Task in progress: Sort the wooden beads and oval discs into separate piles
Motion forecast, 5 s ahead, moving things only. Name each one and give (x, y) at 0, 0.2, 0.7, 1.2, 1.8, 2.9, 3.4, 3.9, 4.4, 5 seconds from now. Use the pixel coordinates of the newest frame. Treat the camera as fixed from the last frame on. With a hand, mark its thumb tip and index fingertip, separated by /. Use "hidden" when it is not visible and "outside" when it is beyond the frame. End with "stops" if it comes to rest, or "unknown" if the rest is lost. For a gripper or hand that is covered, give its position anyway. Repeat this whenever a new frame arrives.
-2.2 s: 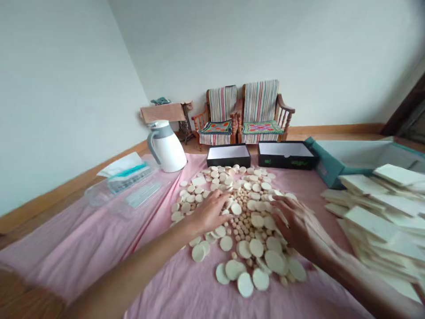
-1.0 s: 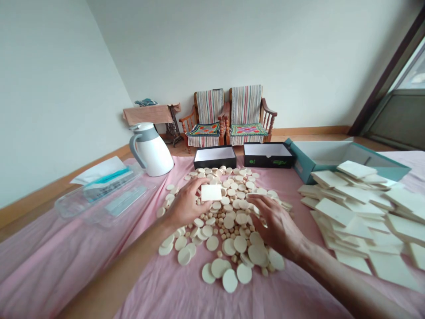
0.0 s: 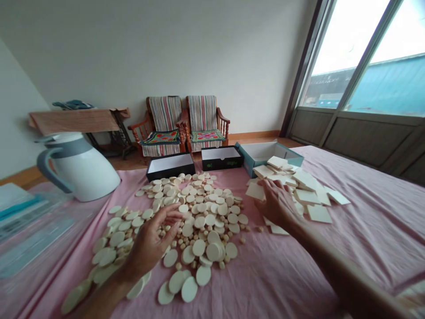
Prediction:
square wooden tile: (256, 191) (260, 191) (305, 165) (308, 169) hidden hidden hidden hidden hidden hidden
pile of wooden discs and beads: (178, 230) (178, 230) (178, 230) (178, 230) (167, 230) (181, 231) (175, 229) (177, 231) (171, 224) (173, 233)
left hand: (179, 223)/(180, 206) (178, 224)/(179, 207) (177, 224)/(179, 208) (177, 223)/(179, 209) (191, 263)/(197, 235) (152, 215)/(149, 206) (157, 218)/(162, 210) (156, 187)/(149, 187) (149, 196)/(155, 191) (153, 191)/(160, 186)
right hand: (258, 198)/(259, 186) (261, 197)/(263, 186) (300, 169)/(309, 165) (317, 163)/(317, 164) (215, 232)/(210, 199) (202, 183)/(205, 179) (193, 205)/(185, 205) (189, 184)/(191, 177) (184, 191)/(178, 192) (182, 184)/(180, 182)

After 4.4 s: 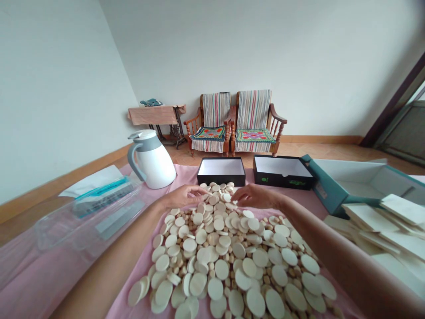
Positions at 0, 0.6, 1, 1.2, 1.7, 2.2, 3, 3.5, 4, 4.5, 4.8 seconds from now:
pile of wooden discs and beads: (227, 253) (223, 254) (222, 253) (223, 253) (227, 254) (227, 256) (225, 262) (226, 272) (226, 287) (232, 285) (227, 281)
left hand: (204, 204)/(208, 197) (204, 194)/(210, 190) (209, 194)/(217, 188) (212, 197)/(221, 194) (206, 198)/(216, 195) (210, 194)/(215, 192) (216, 196)/(220, 199) (219, 208)/(216, 218) (207, 240)/(212, 240) outside/(227, 270) outside/(253, 299)
right hand: (240, 209)/(232, 207) (234, 194)/(231, 191) (232, 195)/(228, 187) (229, 200)/(222, 189) (248, 204)/(236, 197) (252, 201)/(248, 196) (222, 206)/(223, 203) (216, 233)/(218, 220) (250, 249)/(243, 244) (298, 307)/(307, 251) outside/(287, 271)

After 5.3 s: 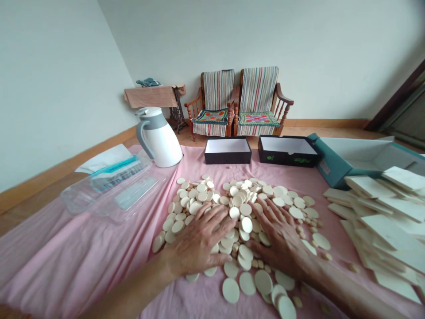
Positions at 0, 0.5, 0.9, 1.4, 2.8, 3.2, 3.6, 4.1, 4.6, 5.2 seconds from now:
pile of wooden discs and beads: (239, 232) (231, 227) (234, 229) (228, 225) (213, 222) (212, 221) (214, 219) (211, 220) (211, 224) (209, 221)
left hand: (232, 263)/(238, 222) (212, 220)/(217, 195) (257, 271)/(263, 233) (326, 290)/(322, 274) (276, 262)/(275, 263) (257, 247)/(258, 242) (316, 307)/(329, 301) (282, 249)/(285, 247) (237, 217)/(241, 219) (237, 218)/(237, 190)
right hand: (252, 241)/(249, 206) (218, 224)/(218, 192) (283, 198)/(279, 188) (298, 193)/(288, 200) (296, 238)/(281, 223) (265, 226)/(251, 210) (366, 282)/(341, 273) (297, 247)/(286, 247) (261, 192)/(259, 185) (230, 195)/(227, 183)

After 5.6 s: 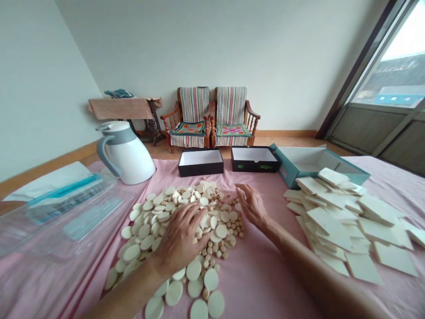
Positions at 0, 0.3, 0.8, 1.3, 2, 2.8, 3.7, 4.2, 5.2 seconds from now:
pile of wooden discs and beads: (176, 239) (178, 235) (178, 232) (184, 235) (177, 238) (188, 241) stops
left hand: (207, 232)/(209, 209) (203, 234)/(207, 213) (202, 235)/(208, 214) (204, 235)/(209, 214) (205, 240)/(207, 213) (204, 189)/(206, 176) (206, 168)/(209, 163) (226, 201)/(227, 197) (197, 213)/(200, 208)
right hand: (237, 191)/(233, 189) (253, 196)/(249, 190) (235, 205)/(233, 193) (238, 199)/(234, 191) (212, 182)/(205, 180) (235, 165)/(231, 160) (243, 167)/(240, 163) (242, 194)/(237, 188) (252, 188)/(247, 184)

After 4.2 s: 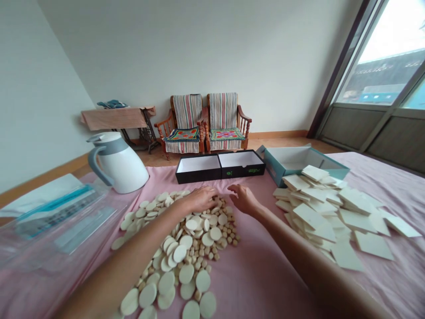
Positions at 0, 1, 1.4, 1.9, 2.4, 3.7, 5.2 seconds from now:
left hand: (218, 203)/(219, 199) (188, 216)/(191, 211) (188, 221)/(193, 215) (188, 221)/(193, 216) (189, 221)/(194, 215) (188, 221)/(193, 215) (206, 245)/(210, 237)
right hand: (233, 195)/(228, 190) (243, 189)/(238, 185) (253, 188)/(247, 185) (245, 189)/(241, 188) (272, 161)/(271, 160) (247, 190)/(240, 189) (231, 197)/(225, 196)

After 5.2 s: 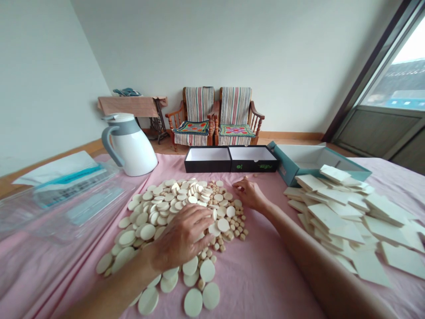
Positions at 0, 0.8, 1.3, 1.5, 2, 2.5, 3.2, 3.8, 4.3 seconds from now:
oval wooden disc: (228, 197) (228, 197) (245, 186) (263, 206) (267, 215) (273, 228) stops
left hand: (213, 233)/(217, 226) (207, 222)/(211, 219) (207, 221)/(211, 218) (207, 221)/(211, 218) (206, 222)/(212, 219) (207, 223)/(211, 219) (206, 221)/(210, 218) (203, 218)/(208, 218) (204, 218)/(208, 217)
right hand: (240, 190)/(233, 188) (230, 199)/(227, 195) (247, 185)/(242, 188) (261, 199)/(259, 204) (247, 208)/(238, 202) (282, 220)/(265, 213) (251, 215)/(242, 205) (253, 190)/(245, 188) (247, 203)/(241, 201)

